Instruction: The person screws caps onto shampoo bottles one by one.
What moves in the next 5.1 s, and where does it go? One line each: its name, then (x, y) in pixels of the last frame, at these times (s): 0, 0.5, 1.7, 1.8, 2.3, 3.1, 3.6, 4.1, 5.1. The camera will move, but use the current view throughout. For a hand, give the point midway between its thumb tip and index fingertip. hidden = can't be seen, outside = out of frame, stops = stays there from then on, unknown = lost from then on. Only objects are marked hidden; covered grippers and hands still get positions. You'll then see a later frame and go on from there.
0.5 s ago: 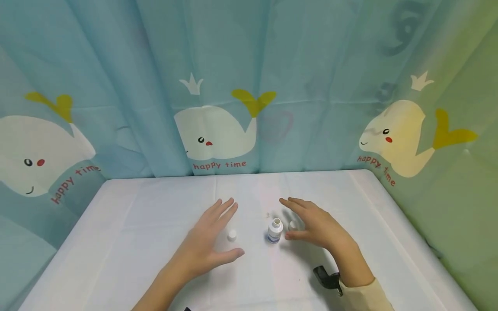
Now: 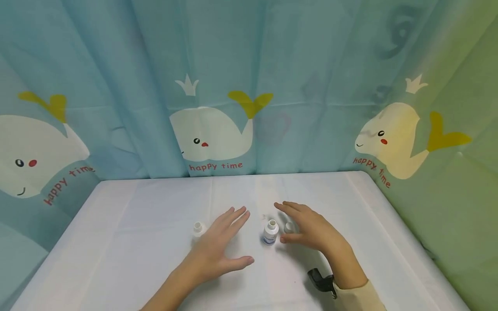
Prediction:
small white bottle with blue label: (271, 232) (271, 232) (271, 232) (271, 232) (271, 232) (270, 230) (271, 232) (257, 226) (243, 227)
white screw cap: (289, 227) (289, 227) (289, 227) (289, 227) (289, 227) (288, 228) (288, 225) (282, 221) (268, 218)
right hand: (278, 222) (279, 223) (278, 227) (277, 227) (278, 229) (285, 234) (284, 230) (277, 224) (266, 221)

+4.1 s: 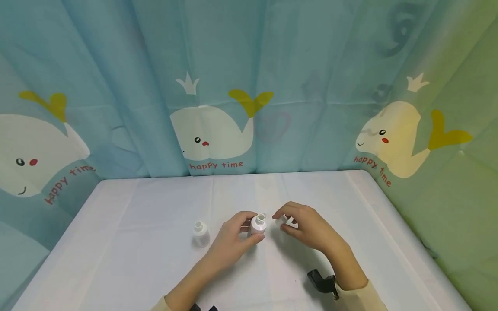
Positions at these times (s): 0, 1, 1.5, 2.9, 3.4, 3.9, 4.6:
small white bottle with blue label: (258, 225) (244, 226) (247, 232) stops
white screw cap: (282, 220) (269, 217) (266, 221) (263, 225) stops
left hand: (263, 228) (252, 227) (256, 234) stops
right hand: (278, 224) (267, 220) (264, 223) (260, 225) stops

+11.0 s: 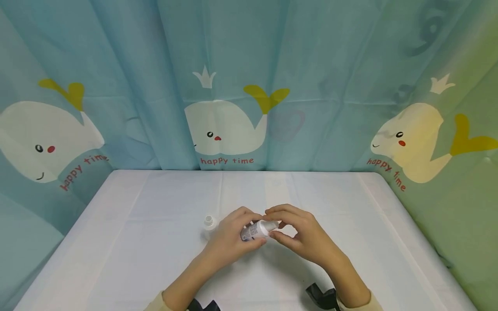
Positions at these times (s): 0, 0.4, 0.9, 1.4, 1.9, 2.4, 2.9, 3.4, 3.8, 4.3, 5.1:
small white bottle with blue label: (254, 232) (255, 232) (254, 231) (256, 232) (260, 225) (277, 219) (295, 220) (296, 222) stops
white screw cap: (272, 225) (272, 227) (272, 227) (273, 226) (269, 216) (283, 210) (300, 208) (300, 212) stops
left hand: (265, 232) (266, 233) (266, 233) (268, 233) (268, 226) (283, 218) (299, 215) (301, 218) (301, 219) (281, 211) (207, 203)
right hand: (267, 229) (268, 231) (268, 231) (269, 231) (272, 220) (284, 218) (300, 215) (302, 217) (302, 218) (304, 210) (258, 216)

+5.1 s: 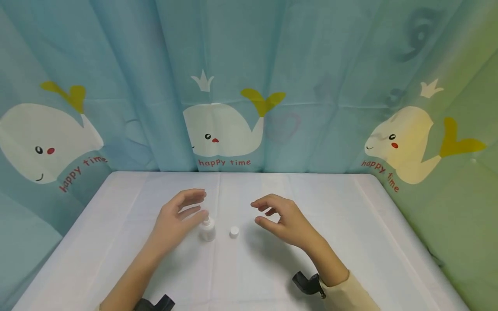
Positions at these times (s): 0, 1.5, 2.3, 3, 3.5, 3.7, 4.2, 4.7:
small white Dove bottle: (208, 229) (208, 229) (208, 227) (209, 223) (212, 212) (214, 214) (220, 224) (223, 232)
white screw cap: (234, 232) (234, 232) (234, 232) (238, 230) (249, 221) (252, 220) (250, 220) (248, 221)
left hand: (205, 203) (209, 227) (212, 229) (212, 225) (215, 214) (217, 217) (224, 226) (229, 232)
right hand: (254, 215) (227, 232) (230, 238) (235, 234) (245, 224) stops

